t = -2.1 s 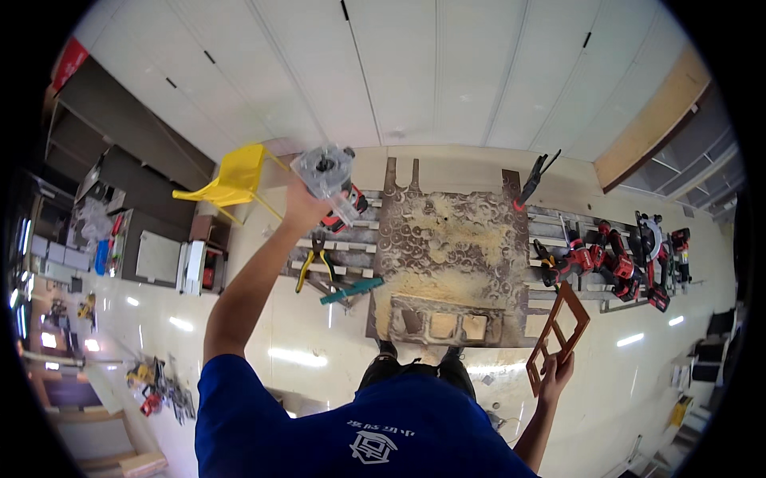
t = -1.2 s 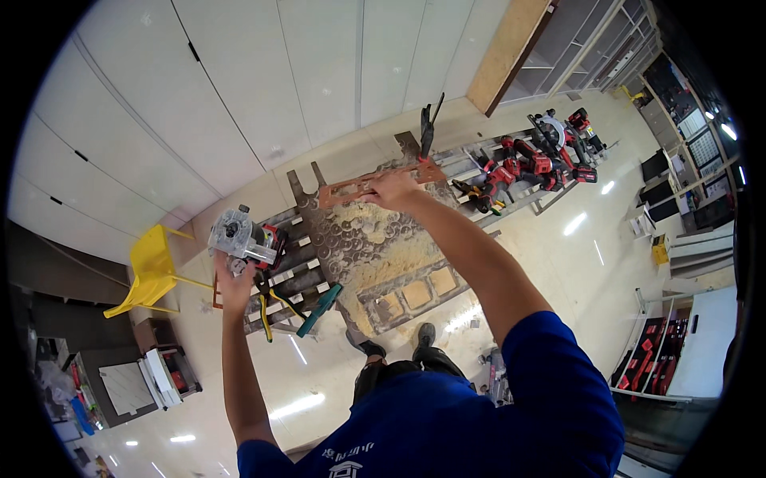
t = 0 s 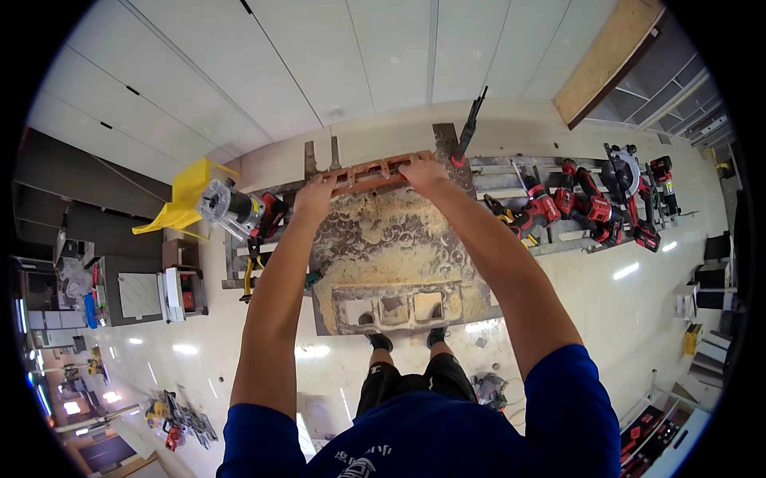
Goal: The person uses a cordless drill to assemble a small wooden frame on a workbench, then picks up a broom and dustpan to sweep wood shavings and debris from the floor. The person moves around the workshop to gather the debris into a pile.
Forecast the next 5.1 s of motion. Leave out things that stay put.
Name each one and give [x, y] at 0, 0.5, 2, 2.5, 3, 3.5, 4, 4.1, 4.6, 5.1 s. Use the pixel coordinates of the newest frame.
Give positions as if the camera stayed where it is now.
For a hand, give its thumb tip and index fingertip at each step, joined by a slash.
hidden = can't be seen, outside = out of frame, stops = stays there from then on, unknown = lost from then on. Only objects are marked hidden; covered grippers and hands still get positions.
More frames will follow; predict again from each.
orange-brown frame template: [372, 174] [377, 197] [367, 212] [396, 251] [412, 199] [416, 264] [424, 266] [420, 274] [426, 279] [424, 282]
left hand: [322, 195]/[331, 175] [331, 219]/[339, 206] [323, 244]/[326, 232] [343, 269]/[348, 257] [356, 208]/[362, 200] [355, 252]/[364, 244] [361, 255]/[370, 249] [358, 263]/[367, 256] [376, 257]/[381, 254] [374, 257]/[380, 252]
right hand: [416, 177]/[409, 169] [434, 205]/[425, 194] [420, 202]/[414, 196] [454, 246]/[449, 241] [462, 213]/[457, 206] [455, 293]/[455, 282] [462, 292]/[463, 284] [460, 299]/[461, 288] [464, 318]/[463, 307] [456, 320]/[458, 309]

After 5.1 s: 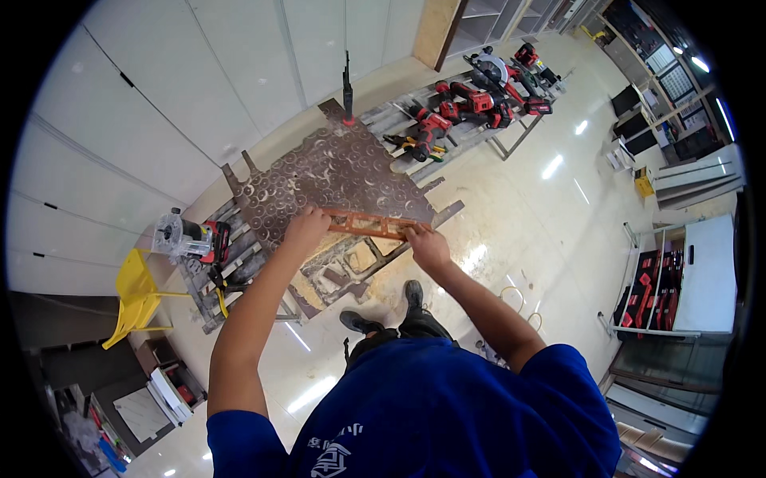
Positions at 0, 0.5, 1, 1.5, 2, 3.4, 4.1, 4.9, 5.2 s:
orange-brown frame template: [371, 225] [337, 209] [296, 267] [300, 266] [302, 262] [364, 272] [381, 279] [414, 238] [414, 253]
left hand: [319, 227]/[322, 221] [300, 247]/[299, 239] [307, 316]/[299, 307] [316, 318]/[308, 307] [308, 315]/[305, 308] [328, 316]/[328, 303] [344, 321]/[346, 312] [378, 276]/[379, 268] [386, 291]/[385, 283]
right hand: [415, 241]/[411, 232] [385, 189]/[375, 186] [309, 216]/[298, 224] [312, 223]/[305, 226] [324, 213]/[316, 215] [410, 253]/[403, 248] [427, 263]/[423, 259] [463, 227]/[457, 224] [462, 241]/[456, 238]

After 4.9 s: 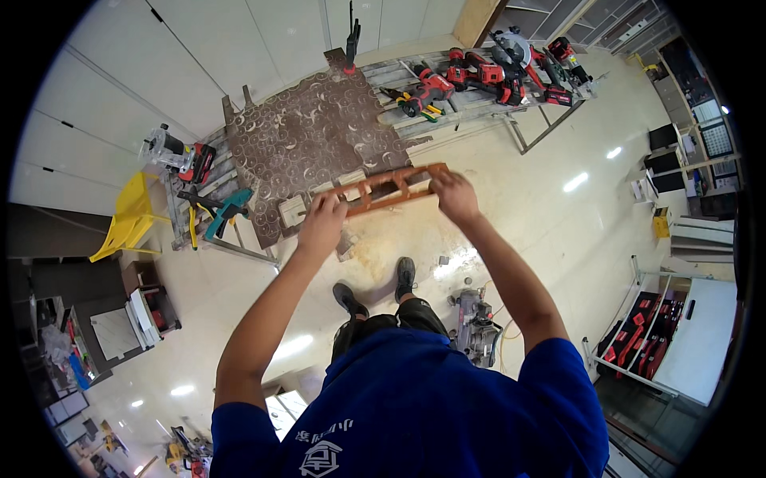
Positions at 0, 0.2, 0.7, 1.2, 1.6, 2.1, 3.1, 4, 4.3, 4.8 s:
orange-brown frame template: [383, 190] [383, 208] [293, 198] [288, 223] [268, 196] [392, 216] [341, 153] hidden hidden hidden
left hand: [337, 221]/[340, 213] [345, 240]/[346, 232] [257, 249]/[258, 237] [272, 275]/[272, 265] [274, 249]/[273, 241] [365, 264]/[369, 256] [236, 390]/[231, 385] [309, 409]/[311, 406] [246, 413]/[250, 410] [218, 456]/[221, 455]
right hand: [441, 192]/[435, 187] [438, 208]/[433, 204] [335, 180]/[330, 176] [325, 187]/[320, 183] [292, 158]/[288, 160] [438, 195]/[435, 195] [363, 178]/[362, 174] [222, 286]/[223, 287] [177, 330]/[181, 329] [145, 370]/[147, 369]

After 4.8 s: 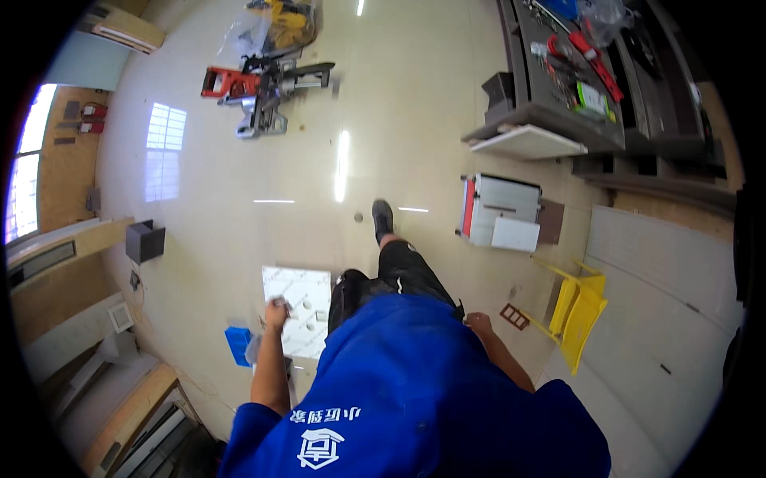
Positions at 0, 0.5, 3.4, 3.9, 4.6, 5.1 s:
left hand: [284, 301]/[282, 297] [294, 211]/[295, 206] unknown
right hand: [466, 313]/[465, 315] [477, 99]/[475, 102] unknown

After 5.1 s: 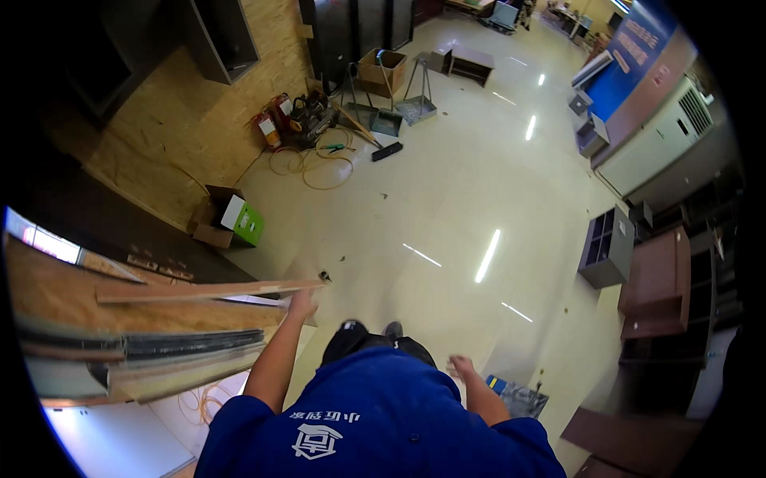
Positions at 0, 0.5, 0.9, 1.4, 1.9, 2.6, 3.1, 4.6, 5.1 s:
wooden-handled broom: [357, 125] [357, 125] [357, 125] [357, 125] [347, 125] [335, 129] [374, 101] [454, 149] [500, 283]
teal long-handled dustpan: [387, 121] [387, 121] [387, 121] [387, 121] [387, 121] [387, 121] [387, 121] [369, 168] [365, 307]
left hand: [307, 303]/[303, 294] [332, 205]/[330, 207] [351, 73]/[349, 75] [343, 97]/[342, 100] [346, 117]/[339, 123] [349, 120]/[349, 123] [378, 89]/[377, 91] [497, 136]/[494, 137] [580, 240]/[570, 232]
right hand: [446, 355]/[444, 354] [433, 159]/[432, 160] [440, 120]/[440, 122] [410, 95]/[411, 96] [426, 106]/[432, 105] [426, 96]/[431, 91] [432, 71]/[436, 70] [377, 109]/[369, 111] [354, 250]/[349, 248]

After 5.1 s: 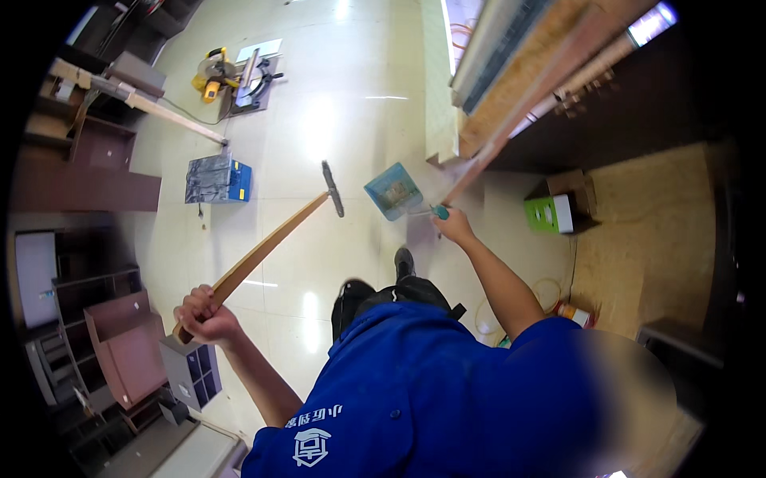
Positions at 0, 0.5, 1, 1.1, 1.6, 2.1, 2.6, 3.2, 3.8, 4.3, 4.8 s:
wooden-handled broom: [263, 249] [197, 109] outside outside outside outside outside outside outside hidden hidden
teal long-handled dustpan: [395, 192] [371, 118] [348, 64] [344, 51] [350, 24] [351, 18] outside outside outside outside outside
left hand: [181, 310]/[198, 321] [153, 119]/[159, 129] [184, 2]/[186, 9] outside outside outside outside unknown
right hand: [433, 219]/[440, 219] [380, 85]/[391, 92] [345, 20]/[354, 25] [341, 5]/[350, 10] outside outside outside outside outside outside outside

